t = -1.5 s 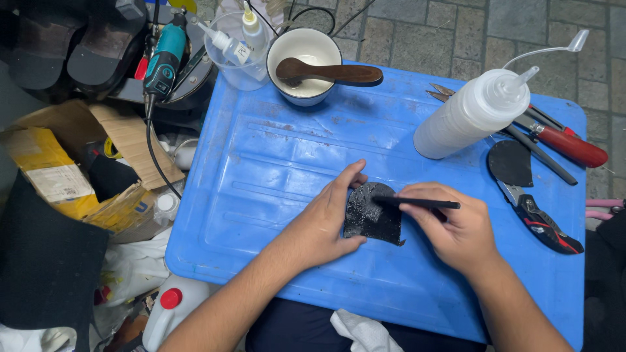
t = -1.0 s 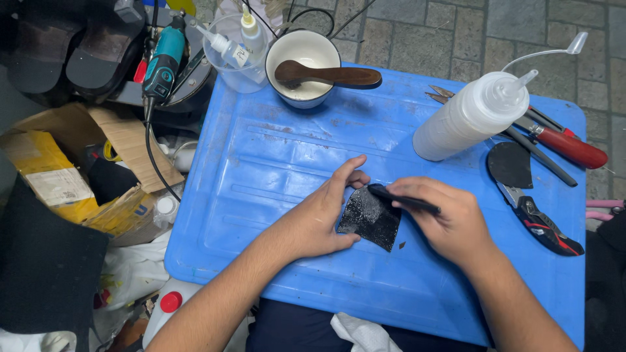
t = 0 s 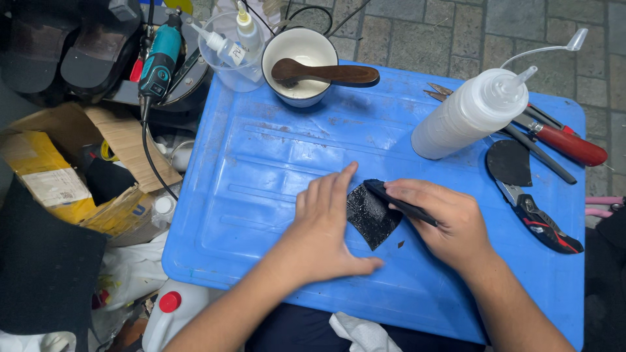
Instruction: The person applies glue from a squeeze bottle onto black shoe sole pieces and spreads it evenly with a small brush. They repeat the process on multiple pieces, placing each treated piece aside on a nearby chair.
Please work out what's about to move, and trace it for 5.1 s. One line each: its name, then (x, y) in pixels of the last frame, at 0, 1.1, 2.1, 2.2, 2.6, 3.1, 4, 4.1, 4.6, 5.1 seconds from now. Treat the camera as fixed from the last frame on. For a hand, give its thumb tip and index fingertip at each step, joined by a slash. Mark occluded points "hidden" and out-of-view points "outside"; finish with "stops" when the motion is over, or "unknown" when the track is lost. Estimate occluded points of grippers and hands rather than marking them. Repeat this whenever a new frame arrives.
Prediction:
small black brush: (401, 203) (402, 224) (405, 218) (405, 215) (396, 218) (387, 228) (424, 206) (421, 205) (406, 229) (412, 214)
black rubber heel piece: (373, 214) (367, 213) (376, 242) (378, 242) (375, 229) (371, 220) (371, 210) stops
left hand: (370, 256)/(350, 161) (362, 245)/(355, 167) (382, 278)/(329, 184) (404, 286)/(336, 206) (387, 260)/(349, 208) (385, 257)/(346, 202) (340, 243)/(341, 162) (343, 254)/(329, 163) (388, 253)/(338, 180) (378, 246)/(339, 176)
right hand: (397, 209)/(394, 192) (402, 230)/(391, 215) (395, 224)/(395, 211) (396, 220)/(397, 205) (392, 223)/(393, 208) (392, 234)/(386, 217) (411, 210)/(411, 192) (408, 210)/(410, 191) (404, 238)/(396, 224) (401, 221)/(398, 207)

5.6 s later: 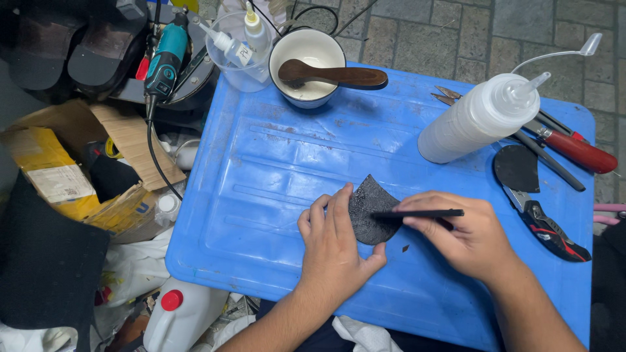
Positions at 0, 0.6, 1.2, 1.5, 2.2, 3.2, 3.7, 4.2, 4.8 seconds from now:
small black brush: (418, 213) (400, 210) (394, 237) (414, 212) (444, 200) (448, 239) (415, 242) (433, 228) (402, 253)
black rubber heel piece: (374, 211) (373, 213) (370, 211) (372, 211) (375, 212) (381, 215) (385, 224) stops
left hand: (381, 249)/(347, 187) (381, 250)/(346, 191) (379, 249)/(343, 192) (377, 250)/(345, 193) (287, 230)/(284, 215) (346, 215)/(346, 222) (374, 266)/(357, 213) (375, 258)/(360, 211) (376, 257)/(358, 211)
right hand: (407, 222)/(403, 207) (402, 221)/(387, 202) (400, 243)/(385, 228) (410, 224)/(405, 212) (442, 205)/(437, 197) (448, 230)/(433, 219) (408, 247)/(414, 231) (418, 237)/(419, 225) (399, 256)/(404, 245)

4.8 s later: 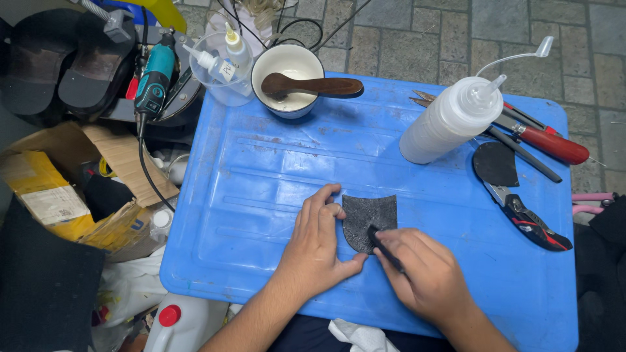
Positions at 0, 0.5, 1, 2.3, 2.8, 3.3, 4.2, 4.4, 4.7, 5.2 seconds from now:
small black brush: (385, 250) (477, 232) (462, 226) hidden hidden hidden (413, 213) (414, 215) (408, 219) (392, 203)
black rubber heel piece: (370, 223) (369, 221) (369, 224) outside outside stops
black rubber heel piece: hidden hidden hidden (567, 247) (568, 237) (610, 221) (334, 209) (334, 209) (335, 210) (346, 196)
left hand: (362, 256)/(341, 213) (339, 260)/(325, 229) (310, 239)/(301, 225) unknown
right hand: (382, 254)/(386, 243) (463, 221)/(478, 231) (388, 269)/(356, 187) outside (556, 253)/(612, 232) (538, 235)/(620, 181) (399, 188)/(392, 177) (409, 180)/(395, 179) (379, 208)/(367, 192) (365, 211)/(373, 164)

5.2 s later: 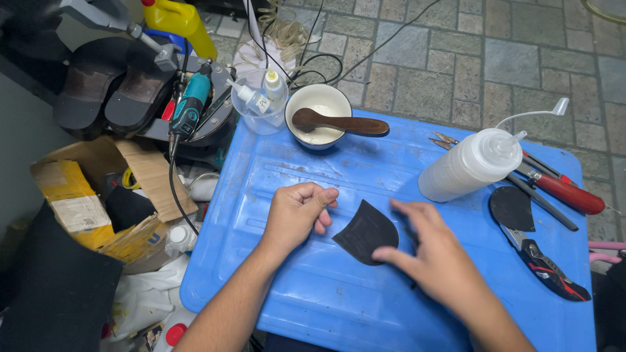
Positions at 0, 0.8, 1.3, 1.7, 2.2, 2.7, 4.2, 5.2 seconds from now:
small black brush: (413, 244) (455, 222) (379, 209) (307, 216) (362, 259) (603, 279) outside outside
white cylindrical cup: outside outside outside outside outside outside outside (556, 343)
left hand: (335, 194)/(337, 204) (320, 206)/(324, 202) (102, 304)/(107, 294) (110, 315)/(131, 315) (124, 332)/(124, 323) outside outside outside
right hand: (385, 250)/(395, 204) (489, 210)/(455, 208) (395, 208)/(385, 193) (323, 211)/(310, 204) (389, 263)/(377, 251) outside outside outside

